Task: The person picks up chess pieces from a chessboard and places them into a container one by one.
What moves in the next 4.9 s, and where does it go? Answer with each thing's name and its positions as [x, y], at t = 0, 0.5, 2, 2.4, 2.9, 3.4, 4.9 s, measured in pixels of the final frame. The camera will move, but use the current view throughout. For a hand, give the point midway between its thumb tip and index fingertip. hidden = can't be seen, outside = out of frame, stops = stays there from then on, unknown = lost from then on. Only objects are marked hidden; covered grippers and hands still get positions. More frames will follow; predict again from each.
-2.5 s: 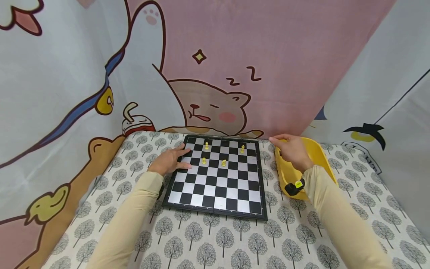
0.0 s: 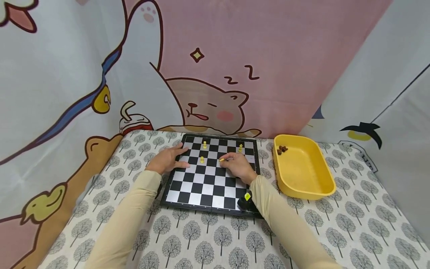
pale yellow chess pawn: [222, 160] [223, 158] [264, 133] [278, 134] [291, 139] hidden hidden
right hand: [223, 162] [225, 160] [266, 136] [281, 136] [293, 141] [294, 141] [254, 138]

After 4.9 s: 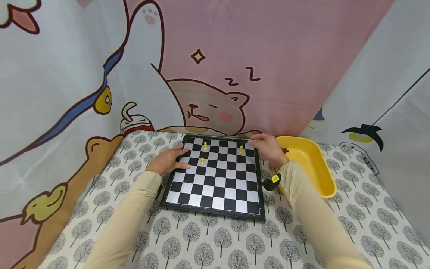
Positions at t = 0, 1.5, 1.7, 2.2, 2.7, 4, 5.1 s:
pale yellow chess pawn: [241, 149] [241, 148] [241, 148] [238, 144] [243, 138] [282, 128] [289, 153]
right hand: [255, 140] [245, 149] [244, 148] [241, 145] [247, 139] [285, 129] [300, 134]

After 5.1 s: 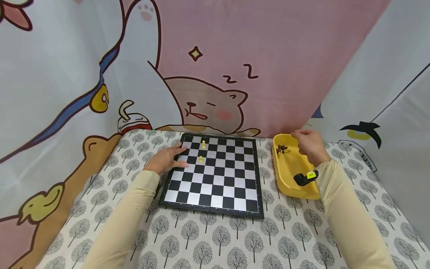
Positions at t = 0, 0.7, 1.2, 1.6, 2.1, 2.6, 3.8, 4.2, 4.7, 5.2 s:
pale yellow chess pawn: [200, 158] [200, 158] [200, 158] [200, 158] [200, 158] [200, 158] [200, 159] [202, 157] [206, 151] [222, 140]
right hand: [298, 132] [276, 135] [257, 136] [238, 137] [215, 144] [205, 155] [203, 159] [204, 157] [209, 153] [225, 141]

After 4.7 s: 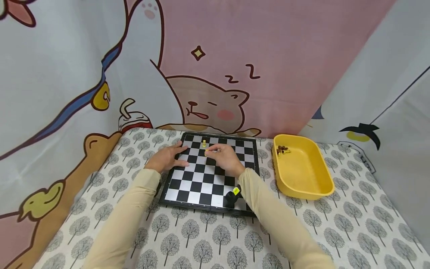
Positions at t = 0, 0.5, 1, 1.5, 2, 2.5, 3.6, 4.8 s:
pale yellow chess pawn: [207, 150] [223, 140] [239, 132] [258, 127] [279, 128] [297, 135] [282, 156] [282, 156]
right hand: [210, 152] [226, 141] [243, 134] [261, 129] [282, 131] [301, 136] [293, 136] [236, 137]

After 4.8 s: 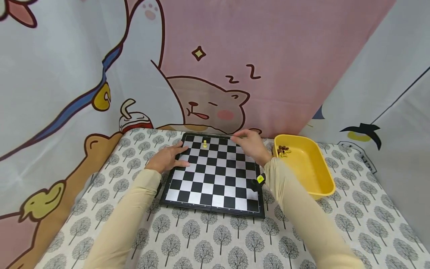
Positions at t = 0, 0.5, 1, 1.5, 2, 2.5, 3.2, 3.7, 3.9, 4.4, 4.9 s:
tall pale yellow chess piece: [205, 144] [205, 144] [205, 144] [205, 143] [205, 142] [204, 144] [208, 141] [216, 136] [219, 133] [234, 132] [256, 130]
right hand: [236, 137] [219, 141] [212, 141] [209, 141] [207, 142] [207, 145] [211, 142] [219, 137] [222, 134] [237, 133] [259, 132]

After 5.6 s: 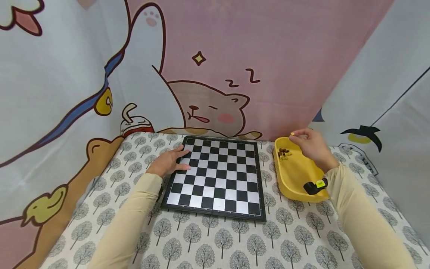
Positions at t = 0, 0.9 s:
tall pale yellow chess piece: [292, 134] [289, 162]
right hand: [295, 135] [304, 144]

